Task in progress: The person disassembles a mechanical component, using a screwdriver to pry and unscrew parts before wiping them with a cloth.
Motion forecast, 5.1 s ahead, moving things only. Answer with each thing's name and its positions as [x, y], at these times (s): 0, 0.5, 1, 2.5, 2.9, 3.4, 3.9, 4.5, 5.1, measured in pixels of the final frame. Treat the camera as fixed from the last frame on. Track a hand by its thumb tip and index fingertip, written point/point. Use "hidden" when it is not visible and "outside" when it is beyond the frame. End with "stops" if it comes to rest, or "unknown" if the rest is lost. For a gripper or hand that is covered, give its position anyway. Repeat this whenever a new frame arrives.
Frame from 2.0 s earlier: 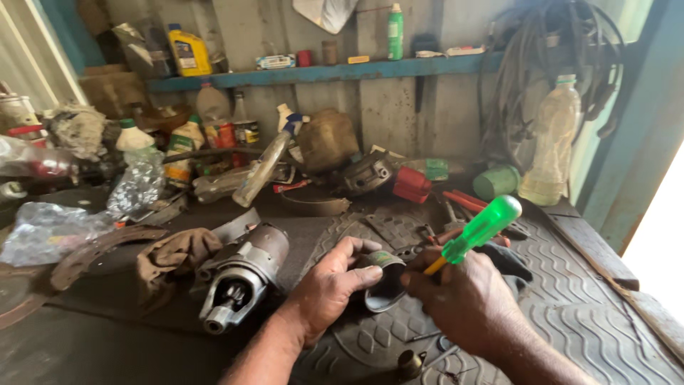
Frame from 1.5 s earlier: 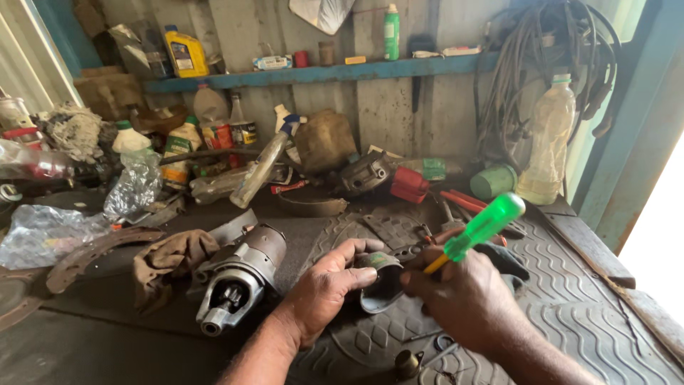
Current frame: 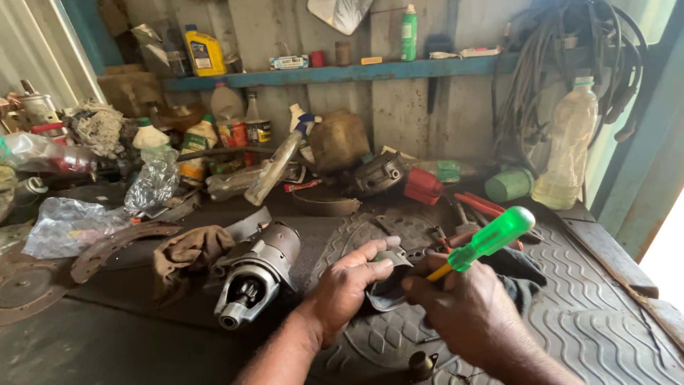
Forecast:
green-handled screwdriver: [473, 249] [462, 257] [474, 252] [485, 246] [468, 247] [479, 264] [487, 264] [483, 264] [483, 258]
left hand: [385, 265]/[402, 244] [393, 267]/[400, 264] [400, 270]/[398, 261] [392, 256]/[403, 271] [391, 260]/[402, 268] [404, 266]/[393, 264] [401, 271]/[400, 259] [409, 270]/[403, 259] [410, 270]/[402, 260]
right hand: [404, 283]/[412, 288] [401, 291]/[408, 286] [413, 277]/[419, 270] [416, 274]/[424, 271] [408, 286]/[425, 295] [409, 287]/[418, 278] [418, 287]/[426, 279] [423, 289]/[426, 284] [411, 285]/[420, 286]

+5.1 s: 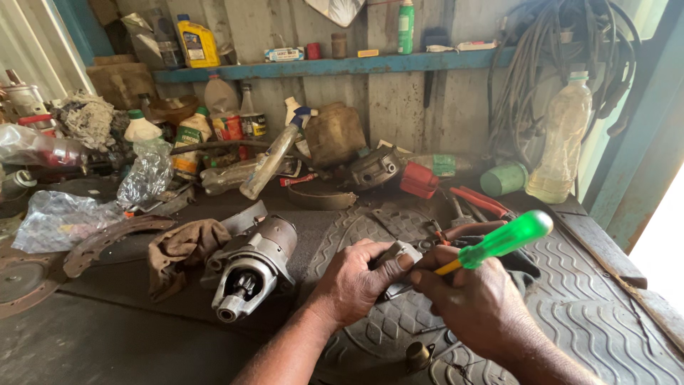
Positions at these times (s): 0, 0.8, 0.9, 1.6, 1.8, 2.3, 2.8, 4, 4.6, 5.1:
green-handled screwdriver: [484, 249] [479, 243] [488, 240] [490, 254] [490, 255] [480, 257] [477, 254] [474, 249] [463, 263] [470, 249]
round metal end cap: [398, 268] [397, 270] [396, 270] [385, 274] [393, 269] [393, 270] [395, 270] [388, 273] stops
left hand: [411, 261]/[402, 251] [407, 260]/[400, 256] [405, 263]/[401, 254] [391, 255]/[388, 244] [396, 256]/[393, 249] [402, 260]/[395, 246] [404, 261]/[395, 247] [385, 262]/[387, 245] [400, 262]/[399, 242] [392, 258]/[395, 243]

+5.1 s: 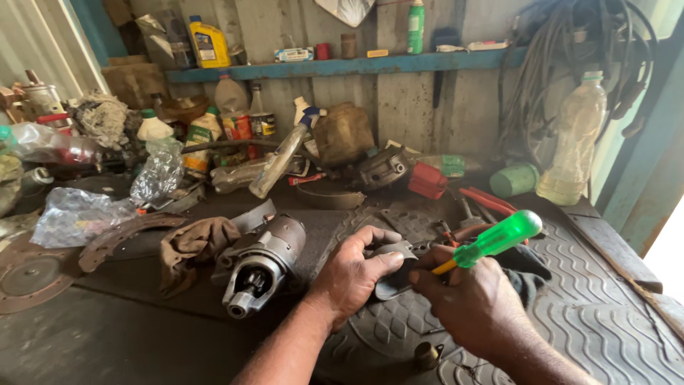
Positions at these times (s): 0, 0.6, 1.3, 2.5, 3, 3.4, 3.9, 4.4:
green-handled screwdriver: [477, 248] [456, 268] [474, 252] [496, 255] [503, 261] [489, 264] [477, 266] [476, 252]
round metal end cap: [392, 269] [391, 271] [390, 270] [401, 289] [368, 268] [385, 279] stops
left hand: [399, 257]/[401, 242] [392, 253]/[401, 241] [393, 259]/[394, 246] [404, 271]/[413, 262] [380, 251]/[370, 248] [394, 254]/[399, 257] [397, 256]/[396, 257] [390, 259]/[393, 257]
right hand: [409, 276]/[419, 278] [402, 289]/[411, 280] [411, 285]/[418, 289] [425, 261]/[431, 255] [435, 265]/[438, 254] [412, 279]/[418, 276] [407, 283]/[414, 278] [398, 280]/[404, 286]

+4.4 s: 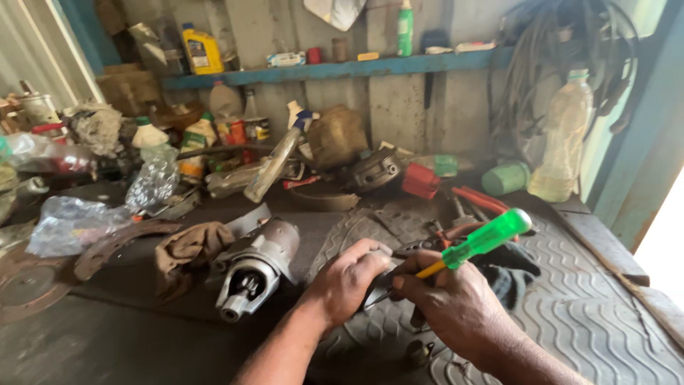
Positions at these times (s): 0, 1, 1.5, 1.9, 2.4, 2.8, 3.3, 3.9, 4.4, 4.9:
green-handled screwdriver: [466, 249] [457, 266] [446, 260] [447, 250] [457, 261] [450, 250] [491, 204] [369, 253] stops
round metal end cap: [379, 281] [375, 276] [375, 277] [375, 278] [377, 278] [377, 276] [368, 266] [362, 264] [368, 258] [364, 257]
dark blue-grey cloth: [508, 275] [508, 275] [508, 275] [508, 275] [508, 275] [508, 275] [475, 268] [451, 263] [354, 317] [348, 310]
left hand: [382, 259]/[386, 257] [379, 244]/[381, 251] [378, 247]/[382, 250] [375, 256]/[385, 254] [379, 257]/[388, 252] [382, 257]/[390, 250] [370, 239]/[377, 244] [345, 224]/[363, 229] [341, 213]/[373, 234] [327, 196]/[390, 229]
right hand: [390, 279]/[396, 285] [397, 282]/[402, 280] [394, 281]/[402, 278] [387, 280]/[395, 280] [391, 287]/[393, 281] [396, 275]/[404, 282] [440, 225]/[440, 248] [453, 290]/[466, 279] [371, 310]/[370, 290] [369, 301]/[375, 288]

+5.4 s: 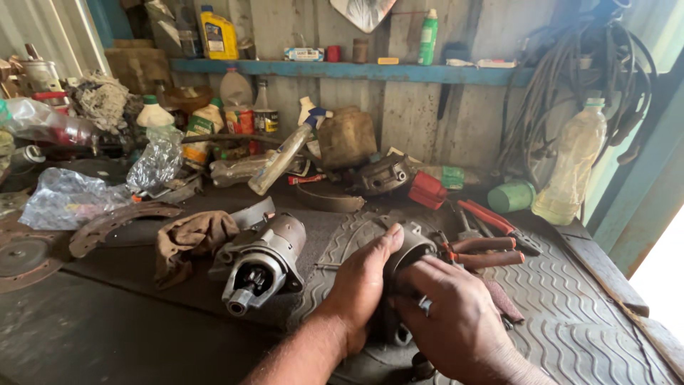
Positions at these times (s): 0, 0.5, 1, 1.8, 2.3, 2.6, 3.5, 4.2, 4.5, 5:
round metal end cap: [408, 258] [419, 248] [392, 260] [374, 248] [380, 253] [394, 262] [386, 260] [383, 260] [402, 252] [403, 261]
dark blue-grey cloth: [395, 315] [400, 306] [415, 303] [421, 310] [431, 301] [454, 290] [481, 297] [453, 306] [402, 297] [392, 299]
left hand: [394, 232]/[417, 240] [404, 241]/[420, 234] [377, 228]/[403, 248] [345, 217]/[381, 244] [358, 221]/[386, 249] [375, 227]/[402, 257] [373, 225]/[389, 253] [367, 225]/[387, 225] [391, 236]/[409, 227] [381, 235]/[403, 226]
right hand: [397, 305]/[402, 287] [401, 276]/[416, 272] [429, 290]/[435, 277] [435, 304]/[411, 251] [435, 272]/[435, 249] [456, 255]/[461, 248] [497, 250]/[479, 244] [458, 284]/[464, 270] [411, 288]/[403, 270] [394, 310]/[389, 284]

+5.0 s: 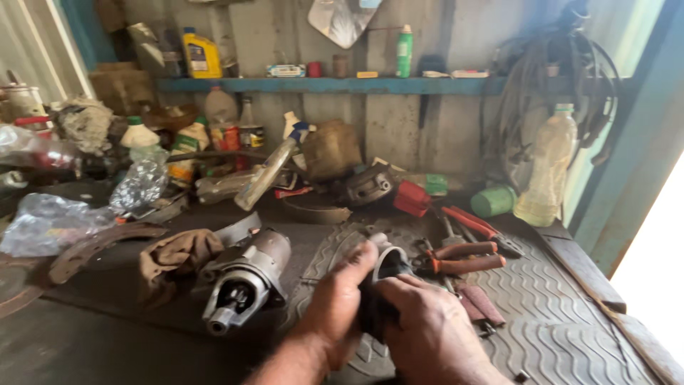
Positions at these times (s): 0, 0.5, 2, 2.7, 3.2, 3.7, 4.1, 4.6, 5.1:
round metal end cap: [387, 269] [375, 271] [371, 270] [367, 265] [359, 260] [365, 265] [371, 273] [362, 266] [379, 275]
dark blue-grey cloth: [376, 308] [390, 320] [396, 315] [380, 299] [370, 295] [373, 292] [379, 298] [409, 276] [409, 276]
left hand: [365, 244]/[387, 235] [352, 236]/[376, 254] [348, 239]/[374, 239] [339, 239]/[364, 243] [328, 240]/[354, 240] [334, 242]/[355, 241] [343, 241]/[362, 243] [334, 232]/[367, 241] [354, 245]/[374, 246]
right hand: [380, 319]/[374, 292] [389, 326]/[366, 303] [411, 317]/[415, 250] [408, 321]/[400, 236] [400, 307]/[399, 251] [401, 303]/[396, 253] [419, 320]/[398, 250] [433, 305]/[418, 247] [384, 325]/[373, 276]

